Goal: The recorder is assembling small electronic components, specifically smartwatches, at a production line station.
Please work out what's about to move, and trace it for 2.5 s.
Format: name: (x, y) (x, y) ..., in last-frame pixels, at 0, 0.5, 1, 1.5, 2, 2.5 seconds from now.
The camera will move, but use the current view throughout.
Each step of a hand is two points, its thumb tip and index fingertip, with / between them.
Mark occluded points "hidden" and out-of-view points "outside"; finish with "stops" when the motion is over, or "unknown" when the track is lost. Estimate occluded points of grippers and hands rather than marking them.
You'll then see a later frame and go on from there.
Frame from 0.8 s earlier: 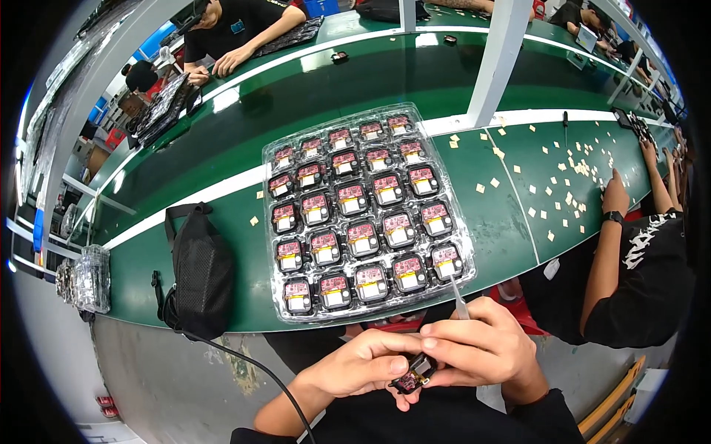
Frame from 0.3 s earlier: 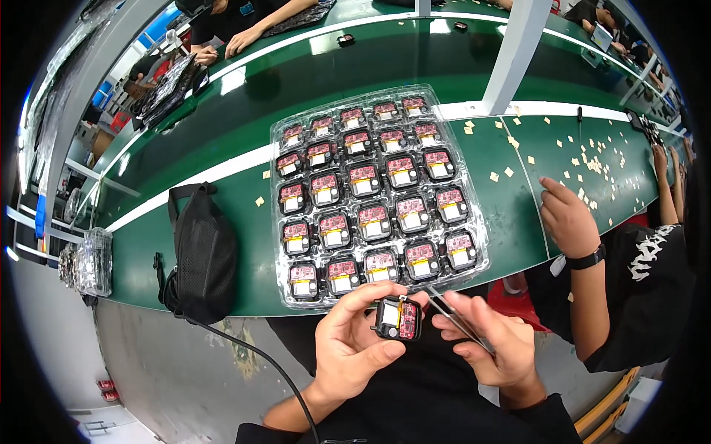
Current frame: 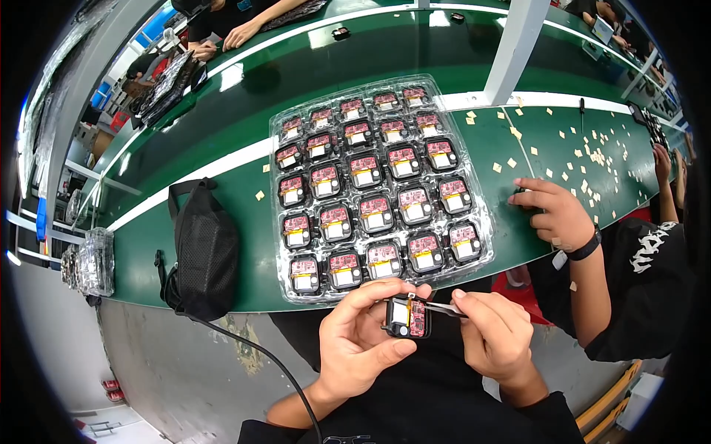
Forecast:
right hand: (457, 312)/(455, 291) (445, 311)/(455, 284) stops

